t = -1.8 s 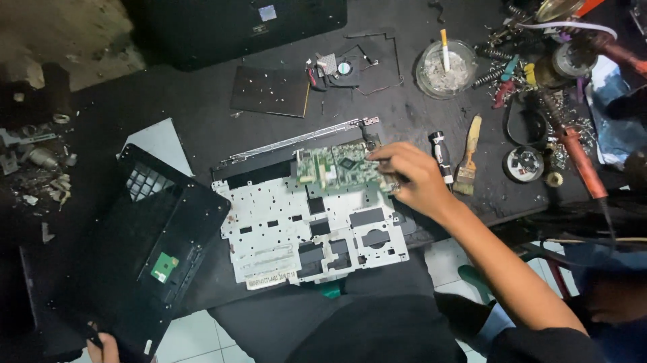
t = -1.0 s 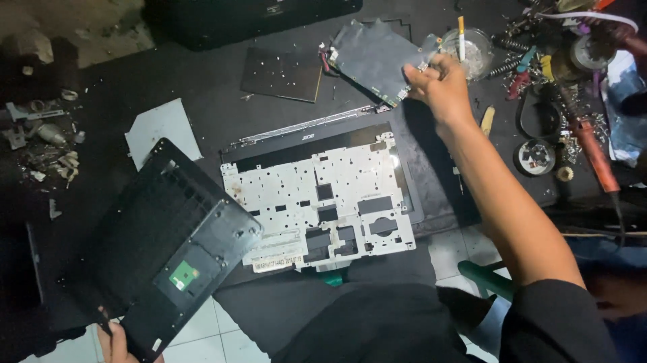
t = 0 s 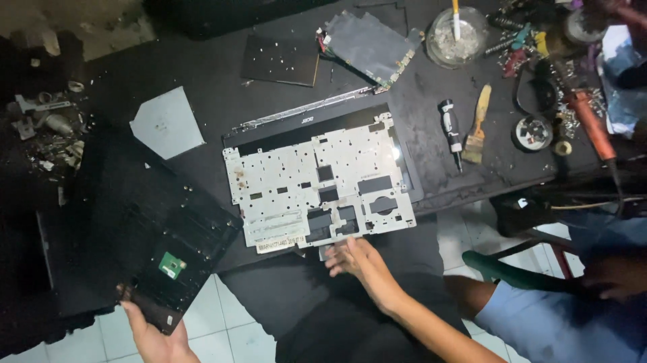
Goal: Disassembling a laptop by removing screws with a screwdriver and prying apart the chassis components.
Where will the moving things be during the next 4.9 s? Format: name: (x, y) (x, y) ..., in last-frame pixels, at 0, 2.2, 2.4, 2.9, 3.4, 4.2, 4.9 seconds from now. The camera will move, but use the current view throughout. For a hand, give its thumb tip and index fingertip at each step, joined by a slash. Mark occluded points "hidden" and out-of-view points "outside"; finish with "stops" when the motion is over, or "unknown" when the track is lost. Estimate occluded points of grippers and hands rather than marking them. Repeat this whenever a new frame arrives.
black laptop palmrest frame: (147, 227) (207, 228) (253, 241) (309, 194) (312, 198) (331, 199) (335, 199)
perforated silver metal plate: (319, 187) (464, 171) (367, 183) (333, 219) (334, 225) (360, 227) (384, 230)
left hand: (118, 302)/(121, 280) (157, 292)/(159, 269) (208, 276)/(205, 254) (230, 245)/(236, 221) (266, 241)/(243, 223) (251, 234)/(254, 216) (255, 237)/(252, 213)
right hand: (349, 240)/(332, 254) (542, 214)/(516, 210) (448, 213)/(437, 209) (330, 273)/(324, 267) (426, 194)/(430, 177) (449, 173)/(447, 167) (445, 158)/(441, 147)

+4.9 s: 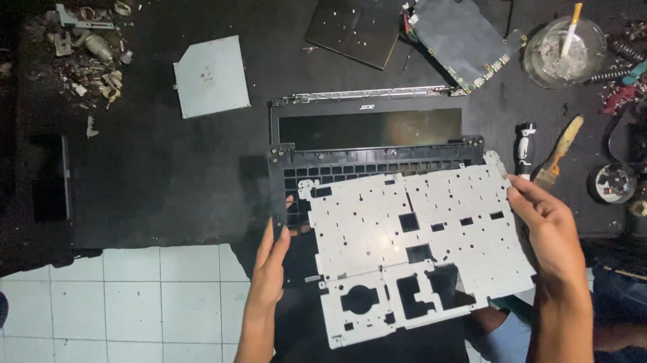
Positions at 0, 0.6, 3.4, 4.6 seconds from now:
black laptop palmrest frame: (379, 207) (383, 211) (336, 194) (353, 249)
perforated silver metal plate: (417, 247) (386, 241) (347, 195) (358, 253)
left hand: (286, 228)/(286, 199) (273, 229)/(277, 211) (250, 334)/(263, 303) (233, 230)/(226, 210)
right hand: (511, 193)/(507, 177) (491, 198)/(491, 176) (261, 285)/(275, 266) (483, 213)/(479, 202)

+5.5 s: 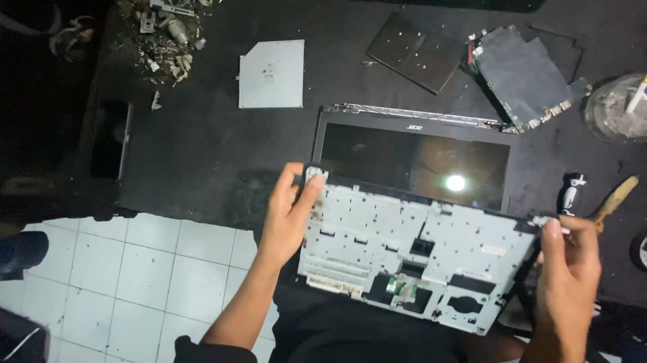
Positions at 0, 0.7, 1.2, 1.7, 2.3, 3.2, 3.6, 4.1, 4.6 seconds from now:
black laptop palmrest frame: (414, 250) (409, 198) (408, 196) (411, 189) (407, 183) stops
perforated silver metal plate: (414, 254) (411, 198) (413, 195) (413, 187) (411, 182) stops
left hand: (318, 180)/(319, 183) (338, 127)/(327, 117) (359, 181)/(343, 133) (363, 175)/(342, 127) (369, 190)/(360, 143) (379, 188)/(360, 138) (379, 187)/(361, 139) (379, 173)/(365, 128) (377, 172)/(363, 124)
right hand: (553, 227)/(554, 225) (518, 151)/(530, 157) (488, 178)/(504, 156) (488, 168)/(500, 147) (479, 179)/(507, 152) (482, 173)/(509, 140) (482, 172)/(508, 140) (478, 175)/(504, 146) (480, 178)/(505, 145)

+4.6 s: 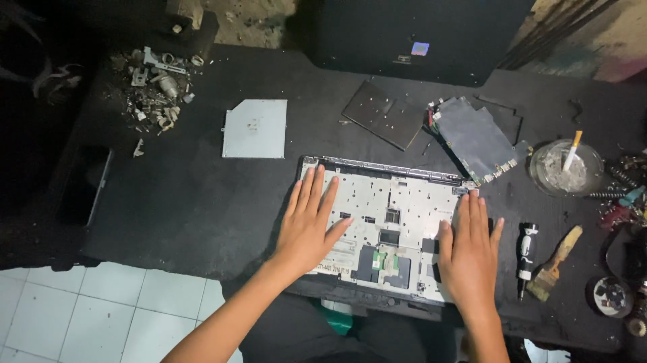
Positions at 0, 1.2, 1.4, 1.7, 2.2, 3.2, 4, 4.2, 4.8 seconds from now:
black and white screwdriver: (527, 256) (527, 256) (527, 256) (535, 247) (510, 298) (420, 312) (535, 299) (561, 316) (577, 240)
small screwdriver bit: (520, 300) hidden hidden hidden (418, 296) hidden hidden hidden (337, 129)
left hand: (351, 220)/(337, 176) (352, 220)/(341, 175) (353, 222)/(342, 175) (359, 229)/(365, 220) (431, 299)/(429, 290) (370, 320)/(371, 341) (337, 294)/(356, 303) (312, 208)/(317, 219) (334, 131)/(333, 131)
right hand: (445, 226)/(464, 196) (530, 252)/(549, 250) (514, 250)/(543, 250) (531, 261)/(594, 232) (513, 309)/(558, 284) (403, 317)/(476, 304) (527, 295)/(607, 305) (562, 313)/(554, 295) (536, 237)/(546, 234)

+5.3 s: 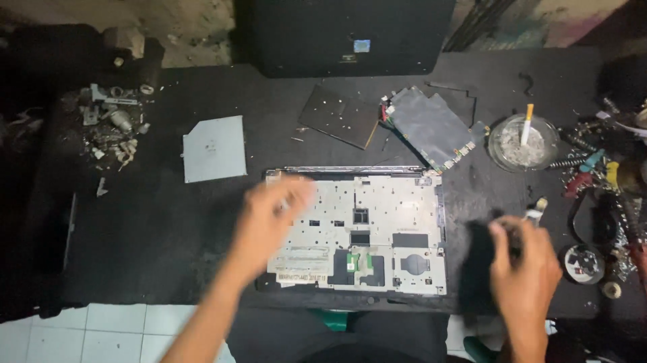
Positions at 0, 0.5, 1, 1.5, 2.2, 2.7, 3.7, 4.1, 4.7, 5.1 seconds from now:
black and white screwdriver: (528, 222) (398, 287) (433, 312) (418, 326) (423, 237) (419, 237) (417, 239) (432, 269) outside outside
small screwdriver bit: (435, 259) (362, 317) (366, 308) (364, 312) (377, 243) (376, 245) (374, 244) (375, 246) (386, 351) (381, 349)
left hand: (305, 203)/(312, 187) (347, 328)/(344, 317) (340, 321)/(338, 320) (342, 318)/(345, 318) (304, 127)/(309, 129) (333, 110)/(334, 108) (344, 106)/(342, 109) (345, 236)/(347, 230) outside/(337, 346) outside/(342, 351)
right hand: (496, 228)/(498, 224) (375, 320)/(369, 311) (413, 311)/(483, 303) (393, 320)/(452, 325) (401, 246)/(451, 222) (398, 245)/(445, 220) (396, 249)/(443, 222) (408, 266)/(463, 276) outside outside

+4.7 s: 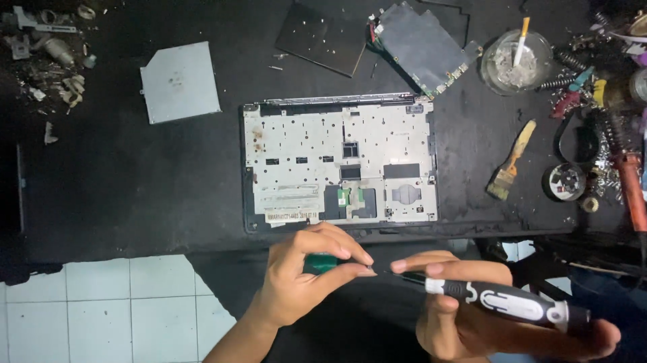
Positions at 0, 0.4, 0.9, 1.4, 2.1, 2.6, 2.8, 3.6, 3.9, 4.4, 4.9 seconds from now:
black and white screwdriver: (500, 302) (476, 296) (454, 260) (488, 64) (458, 79) (452, 85) (454, 86) (460, 79) stops
small screwdriver bit: (384, 271) (378, 272) (379, 243) hidden hidden hidden hidden hidden hidden hidden hidden
left hand: (369, 274)/(343, 254) (372, 276)/(348, 259) (370, 248)/(356, 226) (361, 208)/(364, 165) (366, 203)/(365, 161) stops
right hand: (451, 295)/(444, 272) (423, 287)/(410, 269) (414, 260)/(476, 247) (465, 72)/(522, 40) (443, 90)/(482, 64) (433, 95)/(475, 75) (438, 96)/(475, 74) (431, 88)/(482, 63) (441, 86)/(487, 60) (440, 90)/(481, 62) (431, 89)/(483, 59)

